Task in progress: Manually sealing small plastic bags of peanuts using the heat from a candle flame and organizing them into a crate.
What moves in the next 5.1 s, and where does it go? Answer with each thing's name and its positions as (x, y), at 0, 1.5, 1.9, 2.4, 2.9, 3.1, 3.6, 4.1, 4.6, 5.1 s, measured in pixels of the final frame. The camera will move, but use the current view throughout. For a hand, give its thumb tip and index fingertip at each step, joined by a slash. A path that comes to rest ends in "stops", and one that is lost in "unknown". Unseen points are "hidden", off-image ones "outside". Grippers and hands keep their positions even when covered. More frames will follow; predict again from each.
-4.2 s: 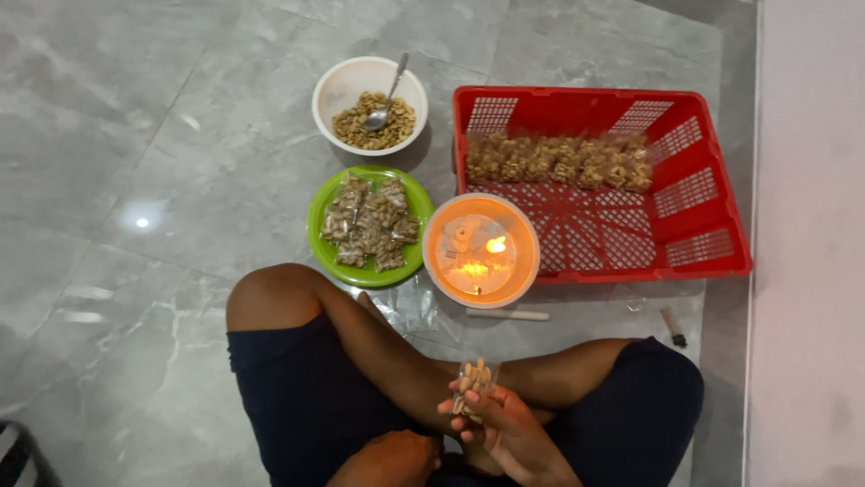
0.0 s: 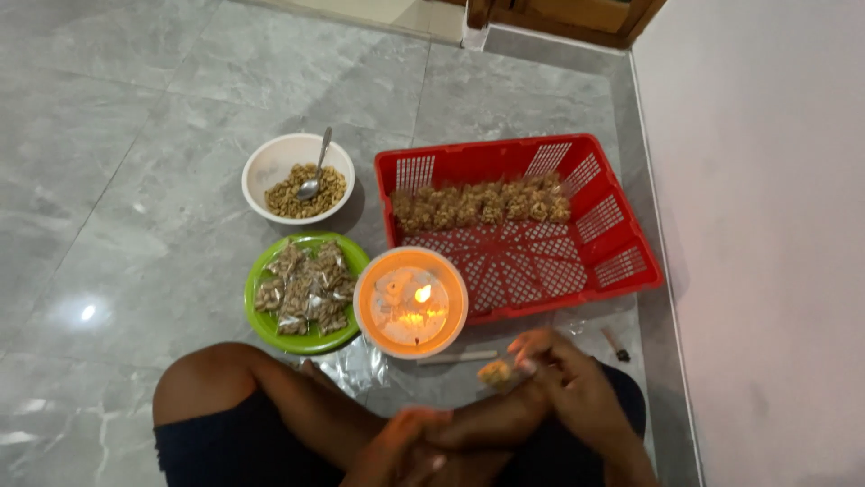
small clear bag of peanuts: (499, 372) (442, 438) (441, 440) (451, 425) (452, 413) (446, 409) (445, 403) (444, 412) (444, 408) (445, 402)
left hand: (450, 457)/(450, 402) (435, 400)/(433, 397) (430, 404)/(435, 408) (446, 409)/(438, 389) (446, 400)/(443, 395) (447, 398)/(444, 397) (435, 389)/(435, 391) (438, 392)/(432, 401) (435, 387)/(431, 395) (429, 379)/(427, 388)
right hand: (525, 364)/(524, 364) (462, 404)/(465, 403) (465, 415)/(463, 417) (490, 411)/(474, 388) (462, 400)/(466, 406) (454, 400)/(458, 396) (454, 395)/(452, 393) (452, 381)/(452, 401) (444, 381)/(450, 394) (462, 368)/(444, 376)

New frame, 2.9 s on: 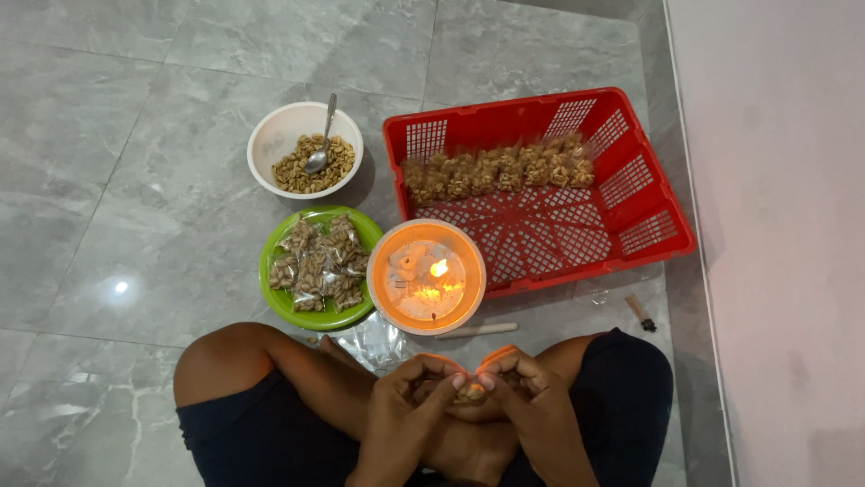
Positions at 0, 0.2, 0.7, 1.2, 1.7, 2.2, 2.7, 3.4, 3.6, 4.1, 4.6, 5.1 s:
small clear bag of peanuts: (470, 391) (463, 387) (462, 380) (462, 390) (461, 385) (462, 379) (468, 356) (466, 330) (463, 325) (462, 319) (456, 315) (442, 315)
left hand: (463, 378)/(461, 373) (464, 375)/(462, 375) (452, 367)/(452, 369) (455, 370)/(449, 379) (452, 365)/(449, 372) (446, 356)/(444, 365) (449, 330)/(446, 340) (445, 300)/(443, 305) (440, 298)/(441, 305) (438, 290)/(428, 307) (427, 284)/(432, 297) (414, 279)/(417, 296)
right hand: (480, 377)/(484, 384) (471, 378)/(476, 373) (471, 372)/(470, 370) (470, 359)/(470, 378) (461, 358)/(468, 371) (480, 344)/(461, 353) (482, 320)/(480, 329) (487, 300)/(484, 299) (486, 295)/(482, 301) (486, 289)/(481, 294) (481, 285)/(476, 288) (468, 287)/(462, 285)

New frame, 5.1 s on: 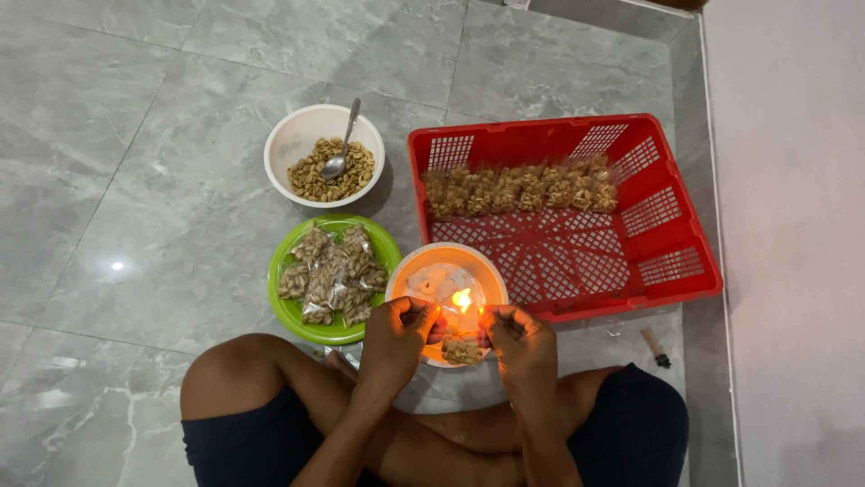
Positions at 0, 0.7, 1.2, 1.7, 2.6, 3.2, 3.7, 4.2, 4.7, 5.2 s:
small clear bag of peanuts: (461, 345) (448, 351) (452, 366) (459, 350) (471, 398) (458, 425) (451, 442) (435, 441) (424, 408) (414, 380)
left hand: (436, 306)/(437, 324) (415, 315)/(422, 326) (415, 339)/(420, 351) (420, 320)/(426, 333) (450, 379)/(451, 382) (436, 404)/(436, 412) (452, 437)/(452, 445) (438, 424)/(436, 445) (405, 405)/(420, 433) (362, 392)/(377, 397)
right hand: (489, 317)/(483, 313) (469, 317)/(468, 332) (467, 332)/(464, 337) (474, 319)/(470, 323) (486, 356)/(471, 371) (460, 439)/(441, 455) (460, 454)/(445, 471) (446, 450)/(445, 431) (453, 457)/(455, 450) (436, 391)/(426, 369)

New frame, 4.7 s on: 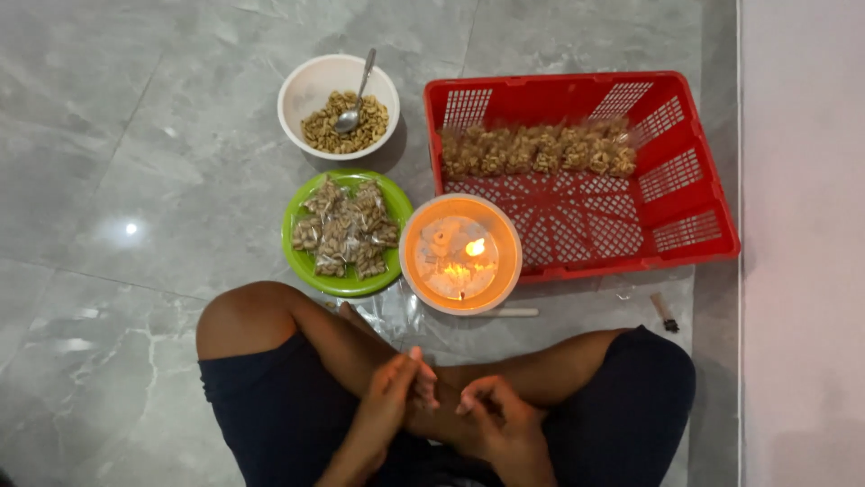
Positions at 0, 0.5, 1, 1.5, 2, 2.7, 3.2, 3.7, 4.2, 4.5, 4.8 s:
small clear bag of peanuts: (433, 359) (423, 334) (443, 324) (464, 390) (456, 398) (427, 380) (324, 200) (335, 198) stops
left hand: (416, 352)/(430, 379) (374, 338)/(388, 344) (383, 346)/(393, 351) (461, 373)/(455, 392) (457, 375)/(474, 379) (418, 368)/(431, 352) (323, 201)/(319, 191) (325, 204)/(308, 193) (310, 192)/(294, 179) (296, 188)/(285, 178) (302, 187)/(290, 175)
right hand: (461, 401)/(463, 396) (445, 345)/(435, 323) (446, 325)/(448, 303) (472, 372)/(464, 389) (465, 374)/(435, 385) (451, 379)/(437, 360) (573, 337)/(573, 319) (577, 324)/(592, 334) (563, 323)/(585, 323) (562, 319)/(568, 321) (617, 260)/(614, 279)

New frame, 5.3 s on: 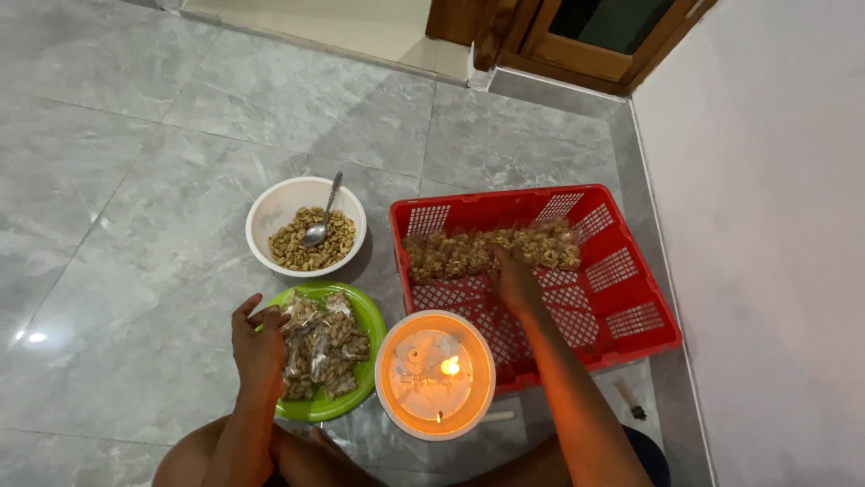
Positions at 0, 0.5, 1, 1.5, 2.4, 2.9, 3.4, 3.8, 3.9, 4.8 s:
small clear bag of peanuts: (496, 257) (510, 309) (540, 481) outside outside outside outside outside outside outside
left hand: (270, 308)/(260, 298) (276, 314)/(270, 301) outside/(468, 466) outside/(484, 486) (476, 485)/(469, 479) outside outside outside outside (475, 477)/(469, 481)
right hand: (493, 270)/(486, 247) (532, 302)/(527, 307) (579, 474)/(565, 473) outside/(516, 469) (506, 486)/(494, 485) outside outside outside outside/(504, 479) (497, 471)/(492, 483)

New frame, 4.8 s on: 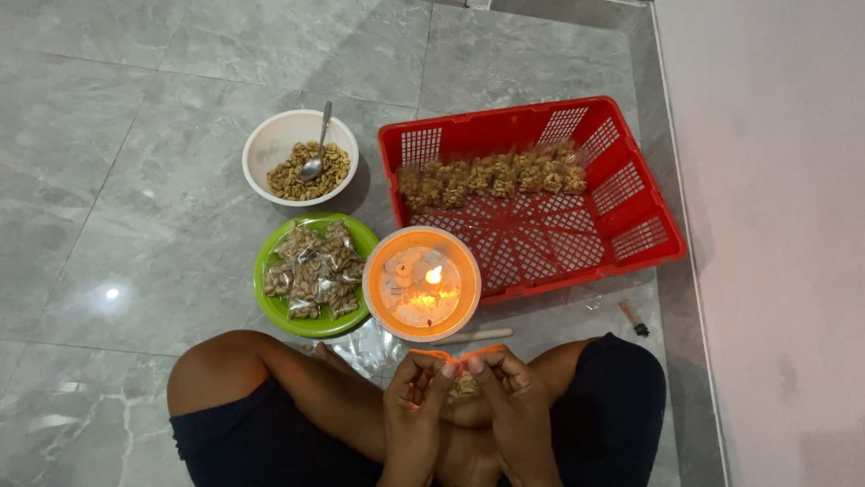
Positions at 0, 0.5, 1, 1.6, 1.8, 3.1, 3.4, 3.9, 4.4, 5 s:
small clear bag of peanuts: (462, 384) (466, 383) (457, 386) (460, 383) (458, 383) (459, 335) (454, 330) (450, 324) (446, 321) (434, 317)
left hand: (452, 367)/(447, 371) (457, 367)/(447, 370) (452, 368)/(443, 372) (449, 365)/(445, 370) (441, 363)/(437, 372) (440, 306)/(441, 318) (438, 300)/(436, 317) (430, 297)/(431, 310) (424, 295)/(428, 307) (415, 286)/(419, 300)
right hand: (471, 360)/(466, 370) (478, 356)/(467, 368) (462, 363)/(468, 373) (466, 360)/(471, 364) (473, 355)/(468, 362) (485, 312)/(480, 316) (483, 310)/(479, 316) (478, 306)/(478, 310) (476, 304)/(477, 308) (468, 306)/(465, 303)

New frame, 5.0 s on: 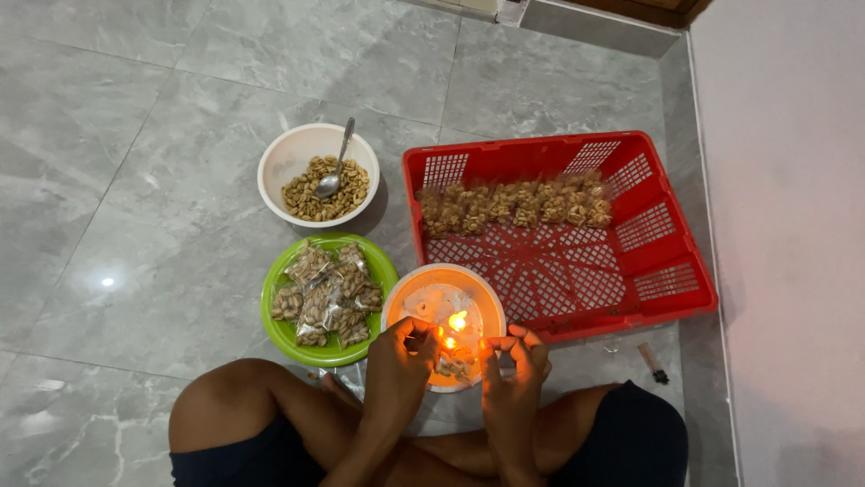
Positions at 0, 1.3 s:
left hand: (437, 332)/(440, 347) (419, 335)/(423, 349)
right hand: (490, 353)/(487, 348) (468, 349)/(473, 346)

